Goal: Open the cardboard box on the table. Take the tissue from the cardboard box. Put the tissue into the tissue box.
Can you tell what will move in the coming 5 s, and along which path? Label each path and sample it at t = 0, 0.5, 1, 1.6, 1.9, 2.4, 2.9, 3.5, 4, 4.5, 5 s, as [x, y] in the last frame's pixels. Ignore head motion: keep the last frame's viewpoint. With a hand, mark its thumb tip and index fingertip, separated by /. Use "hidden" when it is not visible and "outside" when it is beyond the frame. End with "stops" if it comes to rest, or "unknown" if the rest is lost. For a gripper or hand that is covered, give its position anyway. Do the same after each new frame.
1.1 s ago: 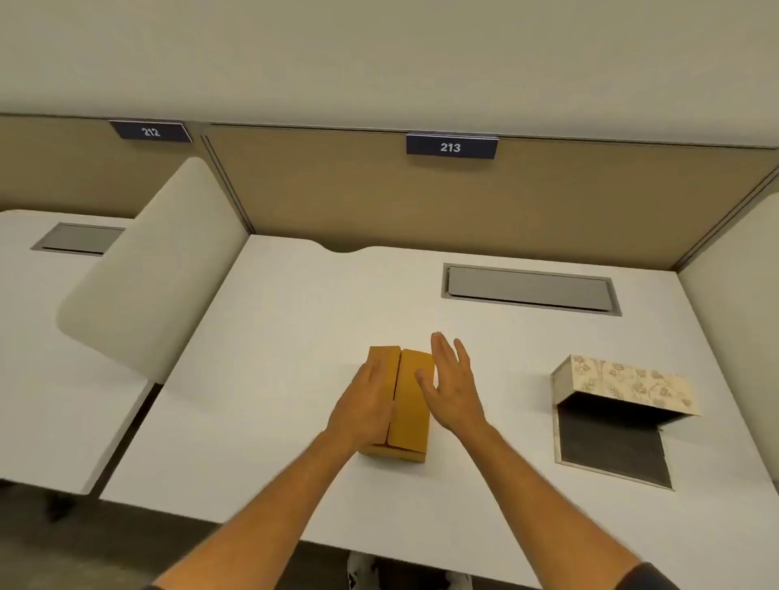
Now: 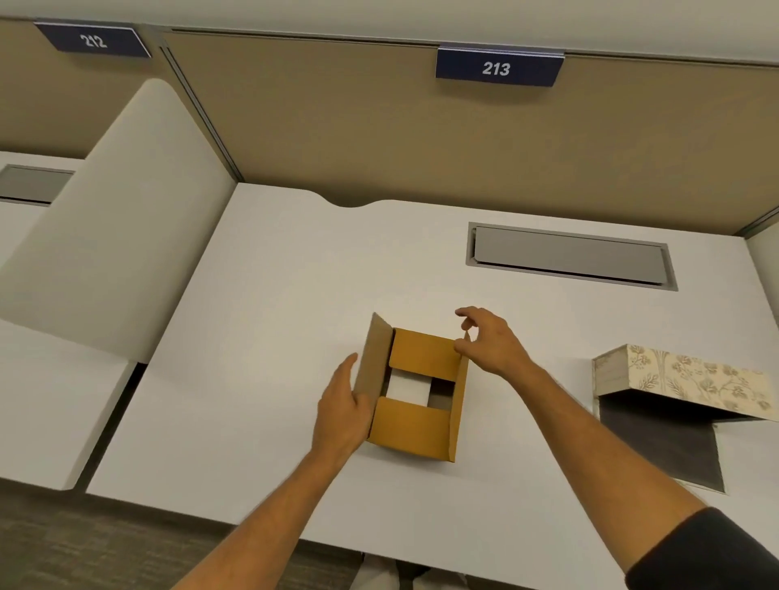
brown cardboard box: [414, 392] [426, 393] [425, 395] stops
stack of white tissues: [409, 388] [409, 388] [409, 388] [409, 388] [409, 388] [413, 386] [414, 388] [422, 384] [513, 343] outside outside
left hand: [357, 393]/[352, 354] [355, 404]/[377, 361] [398, 419]/[415, 390] [415, 473]/[426, 461] [421, 452]/[423, 412] [427, 433]/[398, 393] [425, 436]/[398, 392] [416, 415]/[392, 374] [490, 383]/[475, 334] [702, 424]/[684, 365] [710, 388]/[680, 370]
right hand: [457, 343]/[458, 314] [505, 364]/[491, 333] [454, 382]/[442, 345] [468, 313]/[462, 291] [468, 320]/[478, 297] [413, 394]/[434, 392] [410, 400]/[415, 399] [423, 384]/[437, 379] [509, 343]/[525, 334] outside/[759, 330] outside

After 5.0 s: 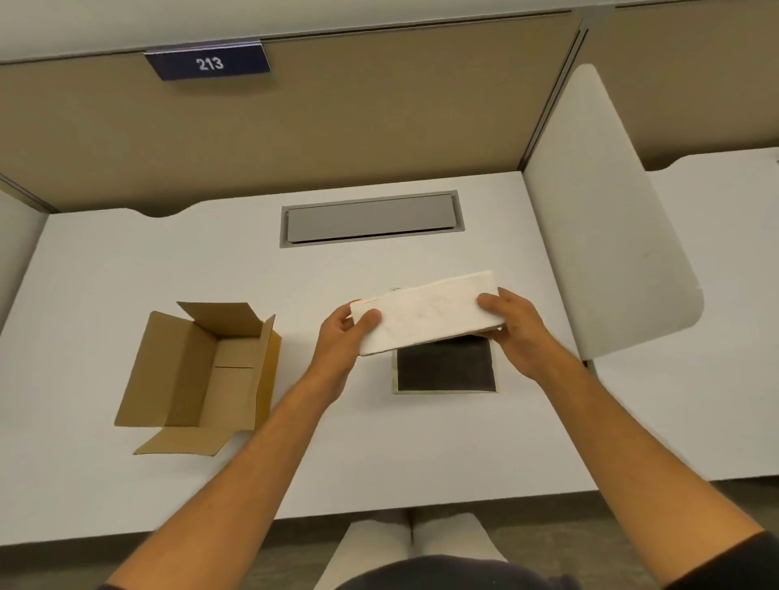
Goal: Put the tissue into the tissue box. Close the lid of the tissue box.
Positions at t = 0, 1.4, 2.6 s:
stack of white tissues: [426, 313] [445, 350] hidden
left hand: [376, 313]/[370, 303] [407, 356]/[391, 341] [396, 381]/[394, 383]
right hand: [478, 298]/[472, 291] [484, 367]/[486, 346] [507, 383]/[505, 383]

